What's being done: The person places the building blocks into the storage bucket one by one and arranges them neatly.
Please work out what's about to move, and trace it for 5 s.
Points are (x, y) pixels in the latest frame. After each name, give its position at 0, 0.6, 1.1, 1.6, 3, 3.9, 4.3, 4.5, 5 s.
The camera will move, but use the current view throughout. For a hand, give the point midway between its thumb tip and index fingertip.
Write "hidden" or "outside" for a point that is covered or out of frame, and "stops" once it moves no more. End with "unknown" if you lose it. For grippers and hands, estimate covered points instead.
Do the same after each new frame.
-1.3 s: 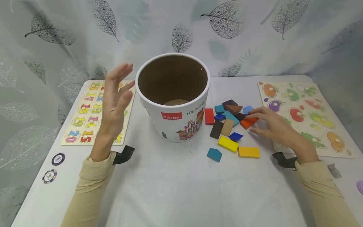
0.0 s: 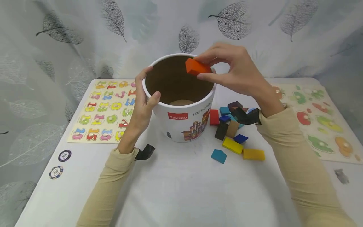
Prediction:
dark purple house-shaped block: (235, 105) (235, 105) (235, 105) (235, 105) (235, 105) (234, 104) (238, 97) (239, 71) (198, 65)
right hand: (201, 70) (217, 68) (241, 107) (241, 113) (206, 68) (237, 105) (240, 97) (240, 72) (203, 68)

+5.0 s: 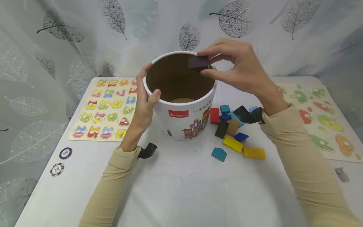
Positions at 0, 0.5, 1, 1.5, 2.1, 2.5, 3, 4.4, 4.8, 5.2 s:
light blue block: (254, 109) (254, 109) (254, 109) (255, 111) (225, 62) (197, 67) hidden hidden hidden hidden
dark purple wedge block: (247, 117) (247, 117) (247, 117) (247, 117) (247, 117) (247, 117) (247, 117) (250, 92) (205, 65) hidden
right hand: (204, 66) (230, 72) (257, 107) (259, 111) (232, 66) (204, 69) (235, 75) (249, 94) (208, 71) (206, 76)

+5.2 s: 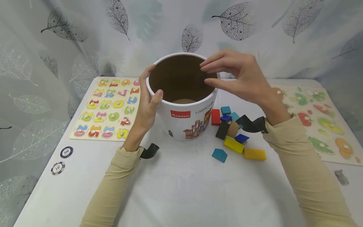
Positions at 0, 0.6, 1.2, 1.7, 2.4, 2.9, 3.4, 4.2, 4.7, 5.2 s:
tan wooden block: (233, 129) (233, 129) (235, 129) (239, 126) (209, 69) hidden hidden hidden hidden hidden
long teal block: (235, 117) (235, 117) (235, 117) (235, 117) (235, 117) (235, 117) (235, 117) (244, 118) (255, 73) (207, 63)
right hand: (209, 78) (239, 105) (236, 130) (240, 128) (213, 71) (218, 71) (240, 100) (242, 118) (248, 78) (203, 66)

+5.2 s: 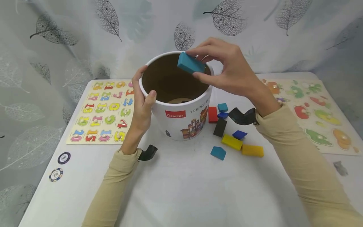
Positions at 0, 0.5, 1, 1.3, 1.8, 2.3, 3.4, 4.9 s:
dark blue wedge block: (239, 135) (239, 135) (239, 135) (239, 134) (244, 129) (237, 70) hidden hidden
small teal block: (222, 107) (222, 107) (222, 107) (222, 107) (222, 107) (222, 107) (222, 107) (197, 63)
right hand: (195, 65) (203, 77) (233, 122) (239, 137) (247, 132) (239, 76) (224, 83) (200, 64)

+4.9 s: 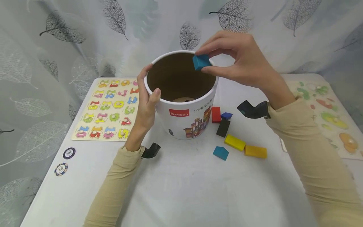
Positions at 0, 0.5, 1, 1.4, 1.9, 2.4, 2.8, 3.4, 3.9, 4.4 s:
dark blue wedge block: (226, 115) (226, 115) (226, 115) (227, 115) (230, 112) (244, 102) (221, 56) hidden hidden hidden
right hand: (204, 63) (212, 69) (231, 105) (230, 117) (231, 114) (243, 103) (221, 60) (203, 71) (226, 104) (223, 131)

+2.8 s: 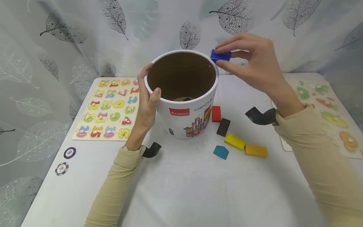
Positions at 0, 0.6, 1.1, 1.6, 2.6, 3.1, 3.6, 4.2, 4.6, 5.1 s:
dark brown rectangular block: (223, 127) (223, 127) (223, 127) (223, 128) (239, 106) (202, 55) hidden hidden hidden hidden
red rectangular block: (216, 113) (216, 113) (216, 113) (216, 113) (216, 113) (216, 113) (216, 113) (216, 113) (216, 114) (228, 96)
right hand: (221, 60) (203, 70) (225, 103) (223, 131) (241, 107) (209, 57) (208, 64) (219, 107) (216, 116) (229, 97)

